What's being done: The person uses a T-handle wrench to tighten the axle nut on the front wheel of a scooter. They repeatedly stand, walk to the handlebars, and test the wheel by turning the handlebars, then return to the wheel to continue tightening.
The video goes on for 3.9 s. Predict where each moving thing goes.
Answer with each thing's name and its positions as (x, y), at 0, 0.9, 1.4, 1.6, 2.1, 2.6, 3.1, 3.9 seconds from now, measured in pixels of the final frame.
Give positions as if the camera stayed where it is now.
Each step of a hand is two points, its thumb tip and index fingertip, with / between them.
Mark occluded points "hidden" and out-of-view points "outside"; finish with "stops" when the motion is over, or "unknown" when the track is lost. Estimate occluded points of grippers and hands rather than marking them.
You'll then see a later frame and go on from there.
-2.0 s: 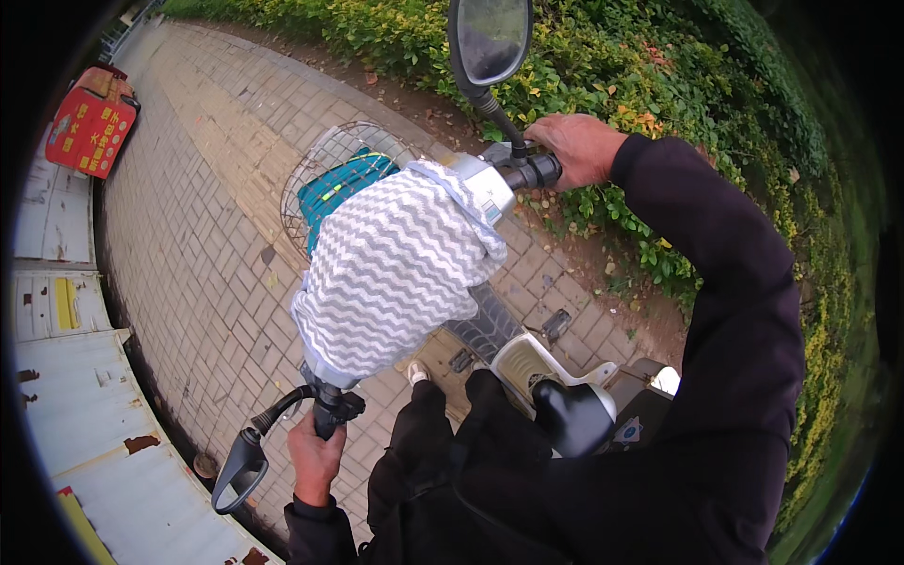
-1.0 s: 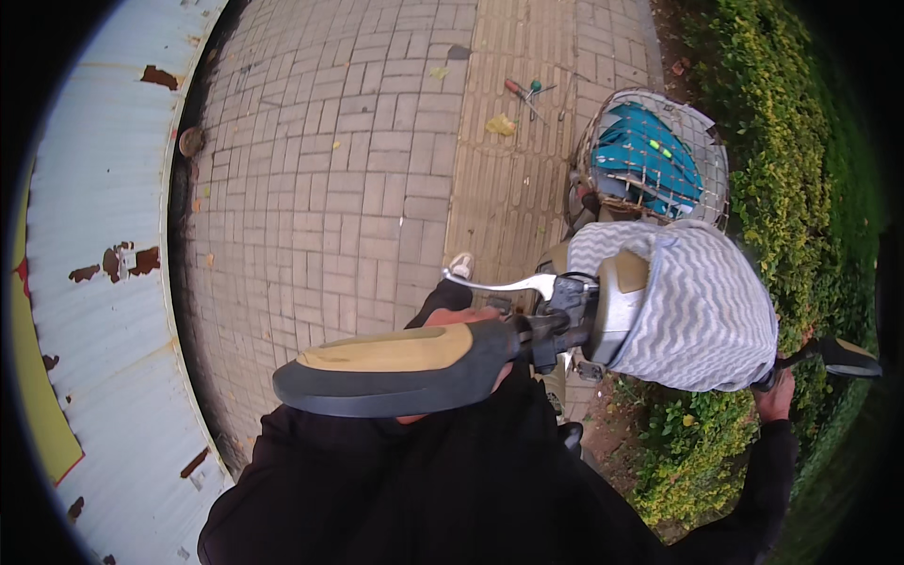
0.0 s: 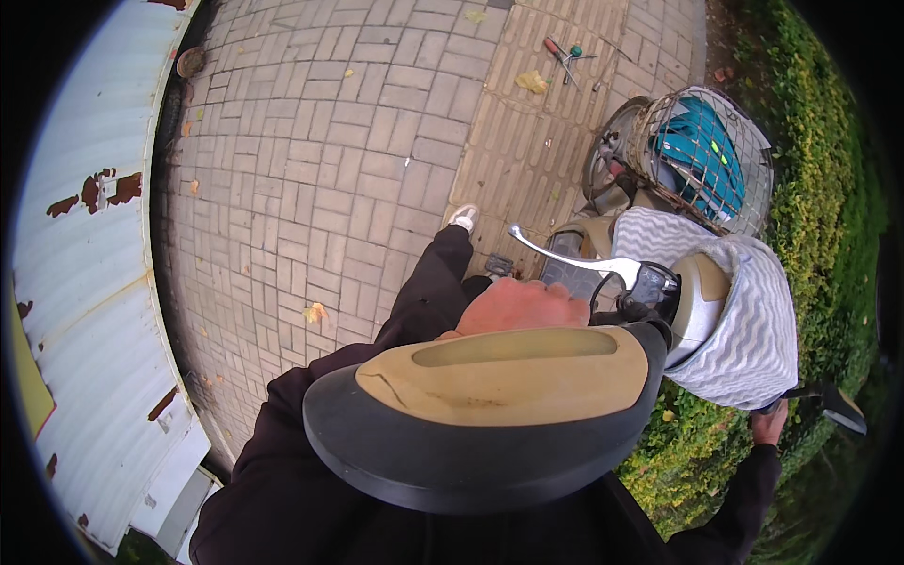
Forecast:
beige electric scooter with wire basket: (657, 282) (658, 280) (662, 273) (665, 265) (673, 270) (668, 273) (661, 271) (667, 275)
left hand: (566, 338)/(561, 318) (554, 335)/(556, 312) (562, 319)/(577, 280) (546, 300)/(561, 261) (559, 313)/(575, 291) (554, 317)/(571, 299) (541, 315)/(576, 279) (551, 320)/(579, 288)
right hand: (754, 404)/(770, 389) (753, 401)/(768, 395) (739, 398)/(751, 396) (736, 389)/(746, 389) (749, 378)/(762, 380) (758, 383)/(769, 386) (741, 408)/(751, 406) (721, 412)/(730, 416)

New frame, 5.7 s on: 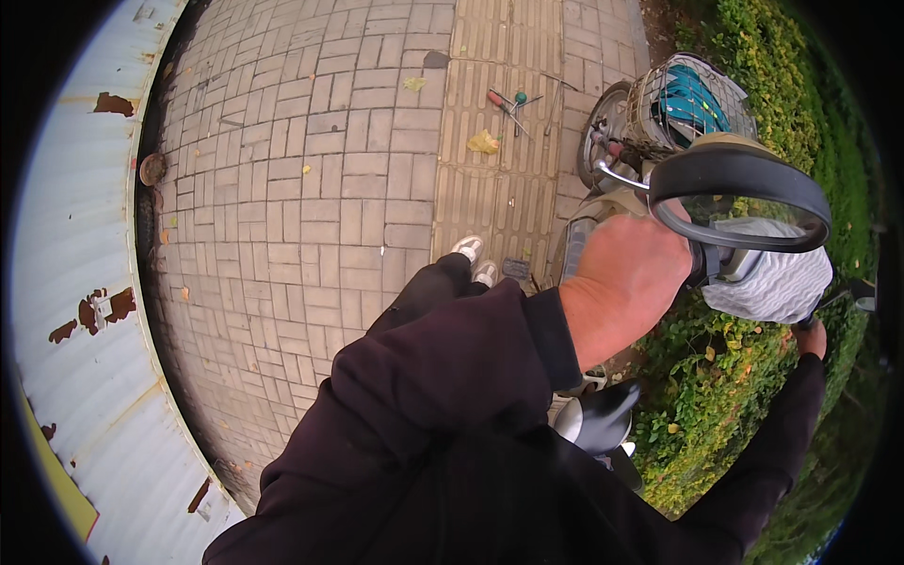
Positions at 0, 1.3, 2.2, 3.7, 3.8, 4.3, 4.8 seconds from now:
beige electric scooter with wire basket: (678, 240) (622, 366) (599, 415) (589, 422) stops
left hand: (652, 260)/(655, 247) (454, 440)/(453, 403) (396, 142)/(399, 134) (418, 98)/(419, 97) (418, 100)/(418, 98) (432, 104)/(432, 102) (444, 103)/(442, 102)
right hand: (794, 326)/(807, 323) (585, 504)/(578, 486) (573, 490)/(574, 497) (591, 464)/(575, 473) (587, 466)/(572, 476) (562, 481)/(553, 489) (559, 479)/(557, 491)

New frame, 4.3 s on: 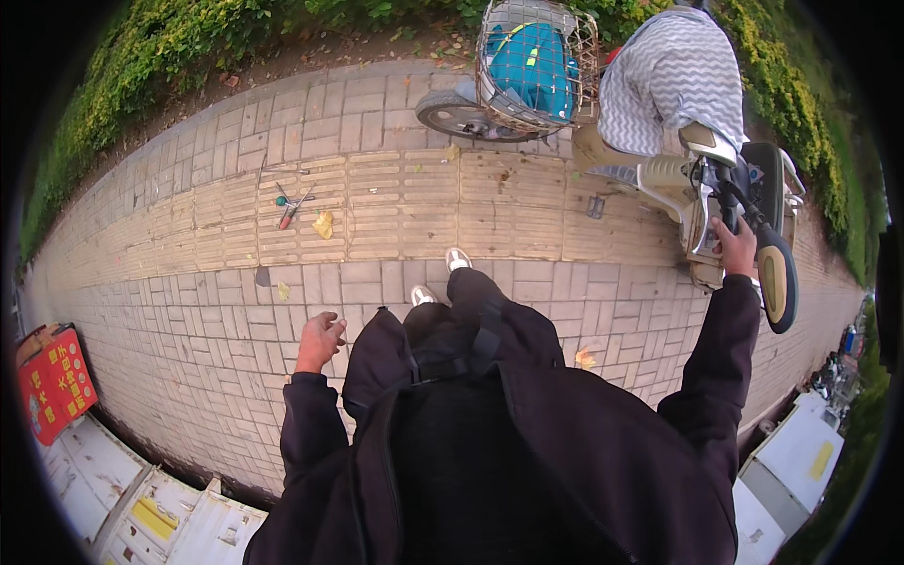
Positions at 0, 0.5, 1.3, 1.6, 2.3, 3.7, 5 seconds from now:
green tape roll: (281, 201) (281, 201) (281, 201) (281, 201) (281, 201) (281, 201) (261, 251)
left hand: (342, 321)/(335, 316) (340, 311)/(334, 307) (285, 369)/(292, 370) (250, 346)/(259, 348) (184, 186)/(201, 179) (251, 228)/(260, 233) (238, 220)/(241, 216)
right hand: (715, 216)/(718, 221) (714, 221)/(720, 216) (508, 242)/(516, 235) (447, 196)/(456, 202) (195, 182)/(202, 193) (300, 213)/(301, 200) (303, 208)/(301, 197)

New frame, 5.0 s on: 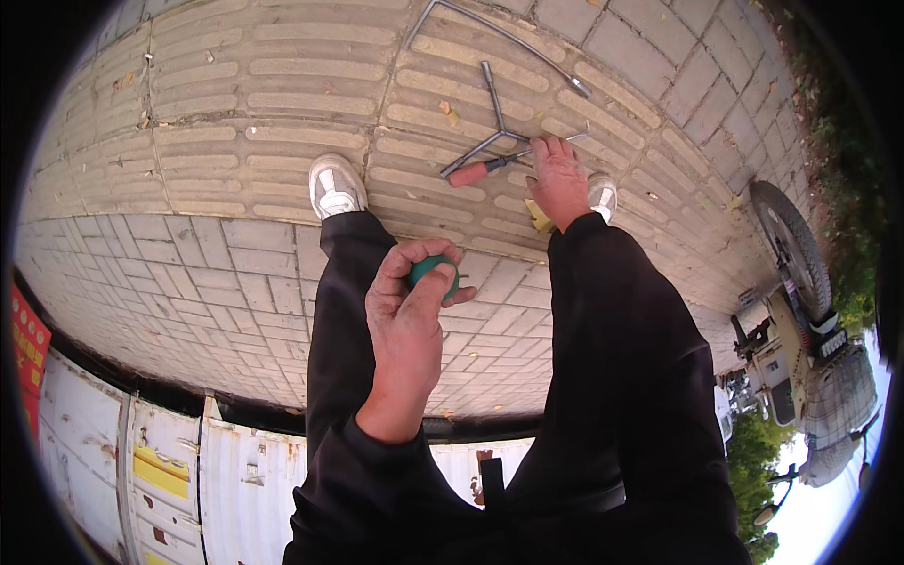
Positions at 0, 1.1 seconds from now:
red-handled screwdriver: (487, 167) (475, 45)
Y-shaped socket wrench: (501, 131) (513, 53)
right hand: (535, 170)/(538, 141) (538, 77)/(538, 67)

